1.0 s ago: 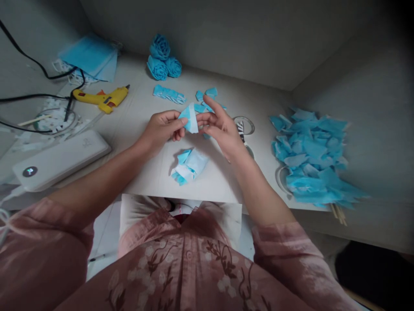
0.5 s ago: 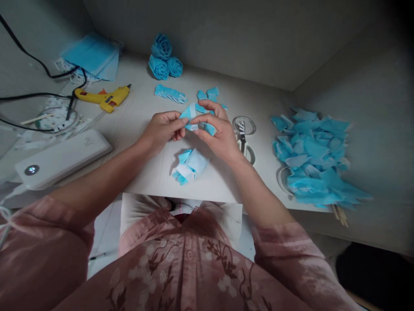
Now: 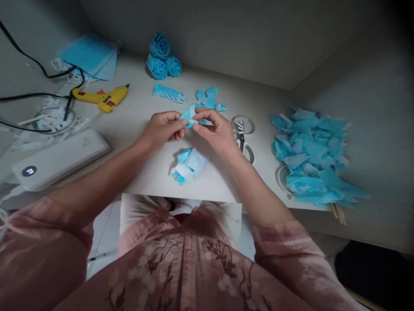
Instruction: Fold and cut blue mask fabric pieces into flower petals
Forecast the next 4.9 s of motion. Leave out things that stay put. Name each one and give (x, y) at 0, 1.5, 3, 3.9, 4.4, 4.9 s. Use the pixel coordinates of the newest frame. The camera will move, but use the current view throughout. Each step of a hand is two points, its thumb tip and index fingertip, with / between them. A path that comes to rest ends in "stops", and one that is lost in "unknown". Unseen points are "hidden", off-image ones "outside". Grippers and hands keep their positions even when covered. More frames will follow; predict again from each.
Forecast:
folded blue mask fabric petal: (190, 116) (190, 122) (191, 127) (189, 123) (192, 126) (193, 128)
left hand: (190, 123)/(182, 129) (191, 128)/(184, 132) (190, 131)/(185, 134) (189, 127)/(184, 131) (192, 132)/(186, 135) (194, 132)/(187, 135)
right hand: (191, 126)/(192, 119) (191, 129)/(188, 112) (195, 123)/(192, 121) (204, 124)/(189, 119) (196, 123)/(200, 96) (201, 124)/(192, 103)

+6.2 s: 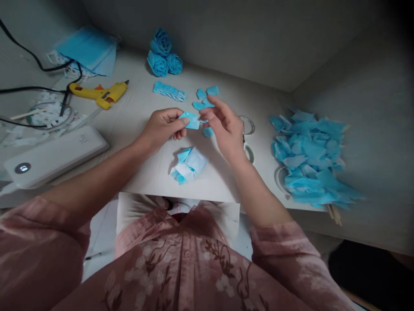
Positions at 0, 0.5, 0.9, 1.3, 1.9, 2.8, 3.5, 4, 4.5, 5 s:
left hand: (191, 121)/(185, 128) (191, 121)/(185, 129) (192, 123)/(184, 133) (190, 123)/(184, 131) (191, 123)/(182, 132) (190, 125)/(181, 133) (189, 113)/(183, 120) (190, 127)/(186, 130) (188, 127)/(184, 128) (186, 120)/(179, 124)
right hand: (206, 113)/(200, 101) (195, 119)/(197, 123) (195, 123)/(199, 129) (193, 122)/(196, 128) (192, 123)/(198, 129) (193, 124)/(198, 129) (198, 125)/(201, 128) (197, 126)/(199, 129) (193, 126)/(197, 129) (256, 113)/(253, 110)

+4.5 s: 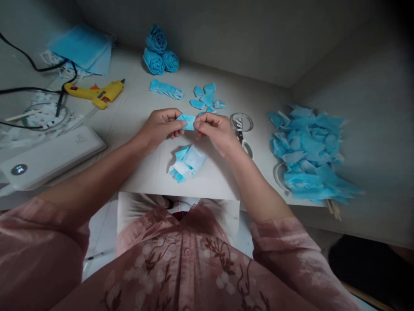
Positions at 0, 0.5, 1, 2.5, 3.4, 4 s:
left hand: (185, 125)/(182, 126) (183, 118)/(177, 123) (184, 120)/(179, 124) (193, 129)/(184, 131) (192, 130)/(186, 132) (195, 132)/(187, 130)
right hand: (190, 124)/(195, 127) (254, 109)/(251, 107) (240, 130)/(238, 128) (197, 123)/(192, 125) (202, 120)/(197, 102) (192, 124)/(192, 103)

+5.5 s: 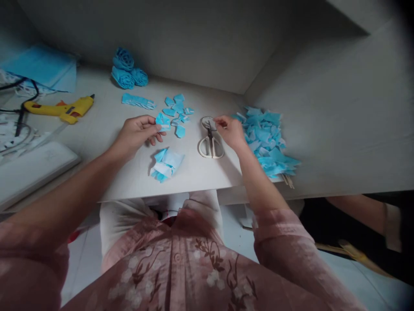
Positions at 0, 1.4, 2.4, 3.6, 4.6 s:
folded blue mask fabric petal: (163, 123) (163, 122) (169, 129) (170, 128) (167, 131)
small white tape piece: hidden (213, 123) (173, 125) hidden hidden
left hand: (164, 128)/(158, 129) (166, 125)/(165, 126) (171, 130)/(172, 131) (170, 131)/(166, 124) (170, 136)/(163, 136)
right hand: (217, 124)/(211, 121) (219, 123)/(215, 123) (180, 129)/(174, 130) (170, 131)/(170, 116) (171, 130)/(168, 117)

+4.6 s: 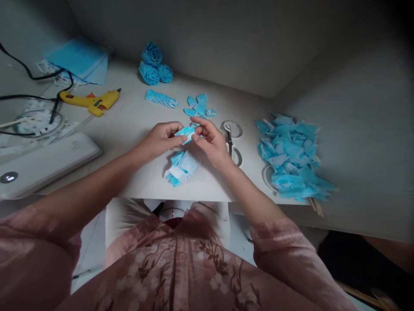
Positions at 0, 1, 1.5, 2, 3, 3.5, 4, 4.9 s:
folded blue mask fabric petal: (187, 134) (191, 128) (190, 128) (228, 110) (216, 123) (211, 129) (217, 125) (184, 144)
left hand: (189, 139)/(182, 139) (191, 132)/(184, 133) (187, 132)/(181, 131) (180, 124)/(180, 125) (169, 119)/(174, 123) (177, 129)/(182, 127) (150, 110)/(156, 107) (168, 109)/(171, 109)
right hand: (192, 134)/(189, 119) (192, 132)/(191, 116) (189, 135)/(190, 116) (223, 117)/(227, 108) (197, 123)/(185, 110) (215, 129)/(206, 118) (219, 128)/(214, 117) (188, 138)/(184, 139)

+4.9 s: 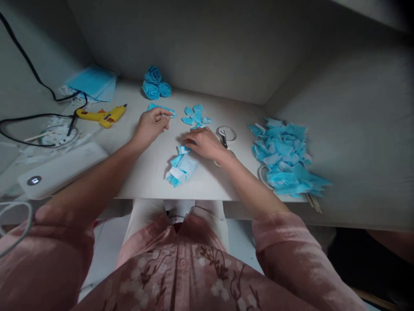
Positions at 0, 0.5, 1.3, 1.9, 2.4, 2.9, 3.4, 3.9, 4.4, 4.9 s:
folded blue mask fabric petal: (184, 149) (177, 128) (181, 131) (179, 125) (181, 129) (179, 122) (180, 124) (186, 120) (176, 127) hidden
left hand: (168, 119)/(170, 118) (170, 115)/(172, 125) (177, 125)/(175, 132) (175, 125)/(173, 126) (178, 127)/(173, 133) (175, 121)/(171, 127) (178, 124)/(173, 132) (165, 114)/(169, 119) (166, 109)/(165, 120) (167, 108)/(174, 123)
right hand: (187, 144)/(184, 145) (183, 127)/(182, 123) (183, 127)/(181, 121) (185, 124)/(183, 116) (185, 131)/(183, 120) (192, 122)/(193, 119) (188, 128)/(186, 125) (190, 123)/(190, 117) (187, 115)/(180, 111) (168, 127)/(171, 117)

